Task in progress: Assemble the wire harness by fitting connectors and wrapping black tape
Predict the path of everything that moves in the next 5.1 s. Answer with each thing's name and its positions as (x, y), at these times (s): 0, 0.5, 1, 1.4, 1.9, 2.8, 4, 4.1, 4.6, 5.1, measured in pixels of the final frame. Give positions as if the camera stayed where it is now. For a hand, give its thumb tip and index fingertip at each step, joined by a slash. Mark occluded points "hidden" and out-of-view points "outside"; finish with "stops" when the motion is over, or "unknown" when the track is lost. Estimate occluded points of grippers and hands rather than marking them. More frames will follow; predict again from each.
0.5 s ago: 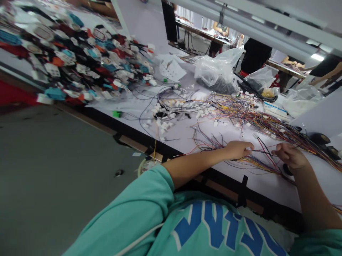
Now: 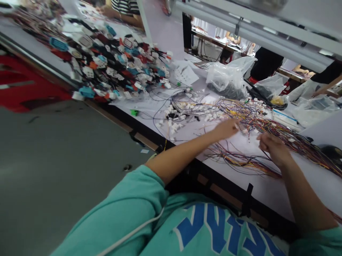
multicolored wire harness bundle: (262, 161) (239, 158) (240, 159) (240, 160) (239, 160) (239, 160) stops
left hand: (234, 130)/(237, 126) (198, 116)/(199, 114) (196, 103)/(194, 99) (196, 112)/(197, 110) (192, 114)/(193, 106) (231, 146)/(230, 144) (231, 148)/(232, 147) (231, 146)/(231, 145) stops
right hand: (261, 136)/(257, 141) (240, 141)/(236, 146) (241, 143)/(238, 142) (239, 143)/(237, 143) (238, 143)/(238, 144) (239, 147)/(241, 151) (235, 145)/(234, 149) (239, 142)/(234, 144) (237, 148)/(236, 151) (238, 149)/(236, 153)

